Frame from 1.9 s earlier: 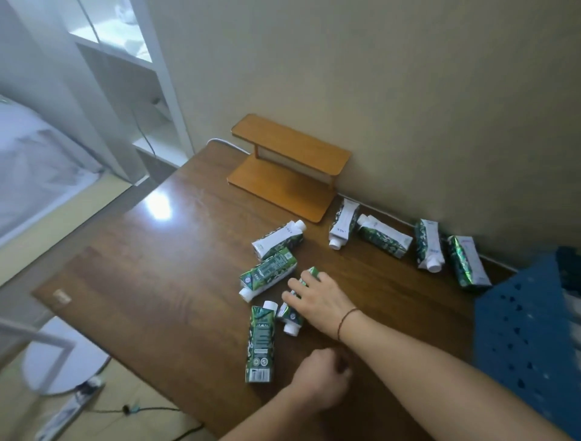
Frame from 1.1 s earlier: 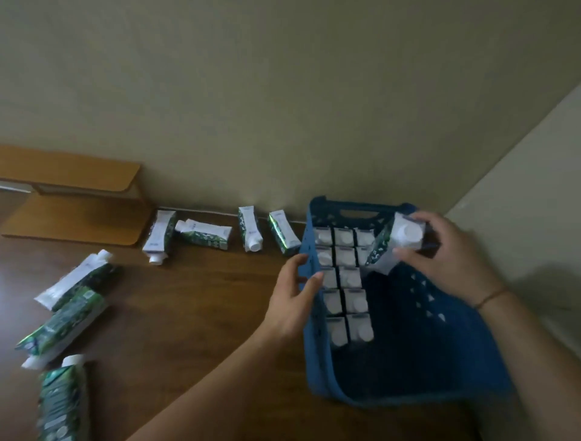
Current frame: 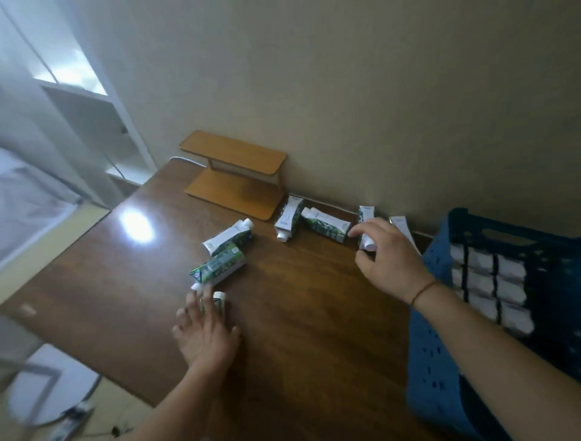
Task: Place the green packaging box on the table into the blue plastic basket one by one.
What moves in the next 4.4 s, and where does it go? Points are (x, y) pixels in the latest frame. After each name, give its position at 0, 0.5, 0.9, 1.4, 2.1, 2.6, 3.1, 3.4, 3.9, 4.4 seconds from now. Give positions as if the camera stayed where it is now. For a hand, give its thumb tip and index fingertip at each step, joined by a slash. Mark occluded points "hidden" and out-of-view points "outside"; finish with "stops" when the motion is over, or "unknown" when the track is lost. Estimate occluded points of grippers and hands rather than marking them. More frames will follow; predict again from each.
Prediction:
green carton with white cap: (214, 305) (304, 283) (547, 281) (516, 346) (522, 345) stops
green carton with white cap: (218, 266) (218, 266) (218, 266) (218, 266) (218, 266) (225, 260) (377, 258) (572, 335) (520, 383) (532, 385)
left hand: (237, 326)/(208, 288) (314, 307)/(299, 261) (406, 281)/(401, 267) (474, 309)/(450, 277) (326, 290)/(320, 261) (219, 274)/(208, 272) (313, 240)/(319, 242) (391, 272)/(396, 276) (416, 277)/(424, 289) (266, 251)/(248, 223)
right hand: (358, 250)/(347, 235) (290, 278)/(299, 245) (559, 266)/outside (510, 312)/(538, 318) (422, 236)/(425, 226) (292, 265)/(289, 244) (349, 261)/(389, 219) (549, 334)/outside (505, 400)/(528, 329) (509, 366)/(508, 302)

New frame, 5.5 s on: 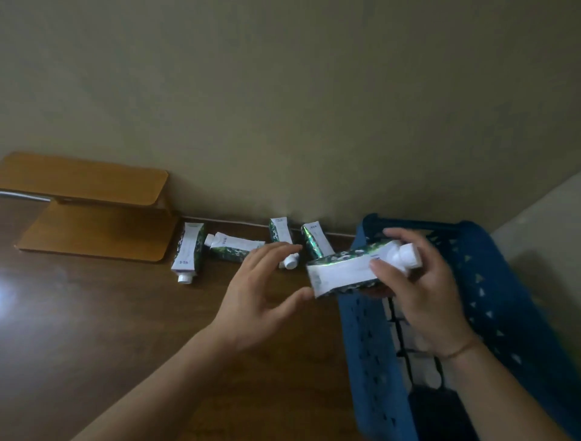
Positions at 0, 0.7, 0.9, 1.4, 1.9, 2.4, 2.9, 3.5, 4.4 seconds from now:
green carton with white cap: (361, 267) (438, 262) (433, 262) (439, 261) stops
green carton with white cap: (317, 240) (317, 240) (317, 240) (321, 254) (388, 235) (514, 259) (444, 279) (446, 281) (449, 285)
green carton with white cap: (282, 238) (282, 238) (282, 238) (282, 238) (282, 238) (282, 238) (287, 238) (308, 235) (536, 327)
left hand: (313, 290)/(303, 250) (382, 264)/(383, 245) (324, 264)/(329, 238) (318, 250)/(335, 239) (383, 251)/(386, 236) (359, 257)/(371, 241) (308, 268)/(305, 239) (304, 236)/(312, 231) (394, 272)/(396, 262)
right hand: (372, 262)/(380, 236) (448, 272)/(433, 245) (443, 278)/(429, 252) (448, 251)/(439, 227) (458, 196)/(423, 179) (549, 221)/(519, 243) (425, 256)/(443, 256) (432, 245)/(443, 222) (520, 310)/(533, 275)

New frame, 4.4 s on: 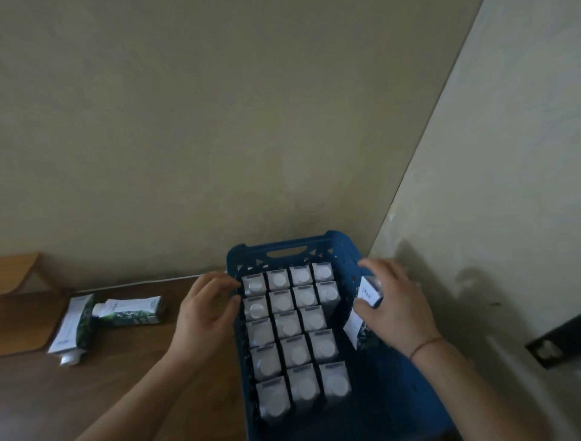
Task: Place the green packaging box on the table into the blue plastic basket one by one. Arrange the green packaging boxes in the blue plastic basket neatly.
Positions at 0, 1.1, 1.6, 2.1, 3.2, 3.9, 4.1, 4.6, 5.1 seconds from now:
green carton with white cap: (365, 312) (334, 309) stops
green carton with white cap: (130, 311) (134, 310) (157, 296) (340, 303) (339, 343) (343, 339) (345, 338) stops
green carton with white cap: (73, 328) (73, 328) (73, 328) (73, 328) (76, 318) (220, 289) (328, 295) (374, 352) (357, 368)
left hand: (238, 296)/(241, 286) (127, 322)/(131, 291) (171, 320)/(154, 259) (258, 301)/(255, 274) (91, 356)/(85, 338) (234, 314)/(214, 245) (277, 333)/(270, 273) (304, 350)/(300, 311) (339, 397)/(339, 327)
right hand: (355, 300)/(358, 266) (314, 297)/(341, 293) (191, 326)/(198, 268) (312, 309)/(347, 260) (316, 323)/(346, 310) (213, 301)/(233, 254) (302, 314)/(333, 254) (370, 367)/(360, 321) (358, 385)/(345, 343)

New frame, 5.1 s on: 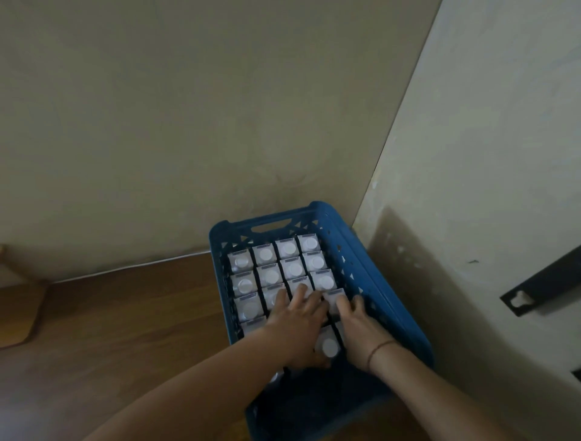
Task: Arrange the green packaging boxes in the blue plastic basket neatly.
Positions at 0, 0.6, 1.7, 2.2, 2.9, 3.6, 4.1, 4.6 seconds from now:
blue plastic basket: (313, 316) (313, 316) (313, 316) (313, 316) (313, 316) (301, 320) (292, 320) (237, 291)
left hand: (329, 358)/(327, 295) (331, 364)/(319, 287) (293, 362)/(283, 290) (290, 357)/(281, 292) (299, 313)/(293, 264) (278, 225)/(264, 229) (251, 228)/(232, 239) (129, 274)/(120, 291)
right hand: (347, 346)/(334, 309) (323, 283)/(315, 285) (332, 368)/(310, 282) (323, 366)/(293, 297) (302, 351)/(304, 310) (359, 383)/(367, 393) (374, 356)/(382, 362) (312, 243)/(320, 249)

